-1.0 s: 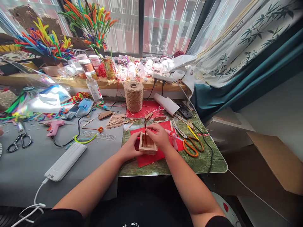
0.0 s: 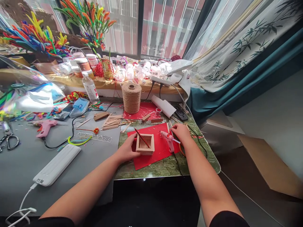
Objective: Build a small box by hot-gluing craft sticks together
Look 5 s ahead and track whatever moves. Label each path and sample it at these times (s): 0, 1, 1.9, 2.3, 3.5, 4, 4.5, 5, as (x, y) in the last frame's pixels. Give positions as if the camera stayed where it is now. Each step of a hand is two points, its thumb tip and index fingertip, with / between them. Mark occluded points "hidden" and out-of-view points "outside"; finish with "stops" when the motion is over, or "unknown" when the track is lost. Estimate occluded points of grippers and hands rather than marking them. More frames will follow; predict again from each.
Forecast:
small pink hot glue gun: (168, 139) (168, 139) (168, 139) (168, 139) (170, 139) (173, 140) (171, 139) (178, 139)
red pencil: (142, 138) (142, 138) (142, 138) (141, 134) (171, 129) (171, 129) (171, 129) hidden
dark red pencil: (171, 128) (173, 125) (141, 137) (141, 136) (172, 130) (172, 130) (172, 130) hidden
right hand: (172, 129)/(172, 129) (173, 138)/(171, 137) (142, 141)/(142, 141) (142, 141)/(142, 141) (171, 137)/(170, 135) (171, 148)/(171, 138) (167, 142)/(167, 138) (171, 142)/(170, 139)

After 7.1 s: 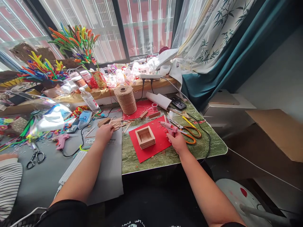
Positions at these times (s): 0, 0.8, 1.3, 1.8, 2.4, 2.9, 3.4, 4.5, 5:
small pink hot glue gun: (170, 128) (170, 128) (170, 128) (170, 128) (169, 128) (168, 128) (164, 130) stops
short wooden craft stick: (115, 125) (118, 126) (140, 135) (140, 136) (137, 136) (136, 135) (133, 133) (134, 137) (134, 138)
left hand: (114, 128)/(115, 129) (118, 126)/(118, 126) (139, 133)/(139, 132) (142, 146)/(141, 125) (139, 144)/(138, 127) (140, 142)/(137, 128) (136, 138)/(133, 126) (136, 146)/(138, 128) (135, 147)/(139, 129)
right hand: (167, 133)/(167, 130) (167, 133)/(167, 130) (166, 133)/(166, 130) (166, 133)/(167, 130) (165, 132)/(167, 131) (164, 133)/(166, 130) (161, 135)/(162, 132) stops

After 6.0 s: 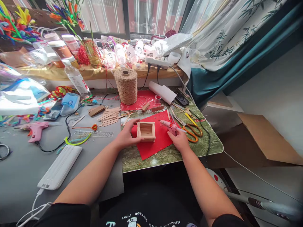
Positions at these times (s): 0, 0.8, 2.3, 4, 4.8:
small pink hot glue gun: (170, 126) (170, 127) hidden (156, 124) (151, 137)
short wooden craft stick: (139, 130) (139, 130) (131, 134) stops
left hand: (143, 139)/(141, 120) (143, 138)/(141, 119) (136, 141)/(136, 119) (133, 144)/(135, 130) (134, 142)/(136, 130)

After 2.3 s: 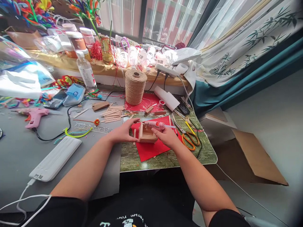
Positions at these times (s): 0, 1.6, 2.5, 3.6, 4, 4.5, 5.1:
small pink hot glue gun: hidden (161, 128) (156, 139) (172, 134) (177, 133) (175, 134) (174, 134)
short wooden craft stick: (134, 134) (134, 135) (135, 135) (140, 130) stops
left hand: (138, 142)/(141, 120) (134, 144)/(138, 130) (135, 142)/(139, 130) (139, 138)/(141, 120) (140, 136)/(140, 117) (142, 139)/(143, 119) (142, 139)/(144, 120)

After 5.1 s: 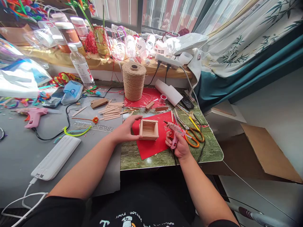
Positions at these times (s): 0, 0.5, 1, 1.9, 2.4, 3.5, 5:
small pink hot glue gun: (176, 131) (175, 131) (176, 130) (169, 135) (169, 134) (175, 128) (174, 128)
short wooden craft stick: hidden hidden hidden hidden hidden (115, 112) (153, 126)
left hand: (142, 137)/(143, 117) (142, 139)/(144, 117) (142, 138)/(145, 118) (142, 138)/(145, 119) (142, 138)/(145, 119) (117, 112)/(117, 112) (156, 128)/(158, 117)
right hand: (175, 131)/(171, 134) (174, 132)/(170, 134) (174, 132)/(170, 134) (168, 139)/(163, 135) (169, 139)/(164, 138) (171, 131)/(169, 132) (170, 130)/(169, 134)

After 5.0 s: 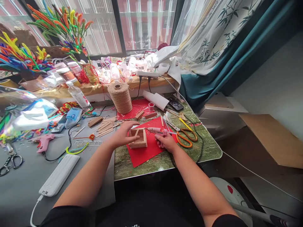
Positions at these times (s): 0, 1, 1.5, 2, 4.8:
left hand: (138, 135)/(140, 125) (139, 145)/(141, 128) stops
right hand: (155, 135)/(157, 139) (154, 135)/(158, 139) (155, 136)/(157, 140) (157, 143)/(159, 147) unknown

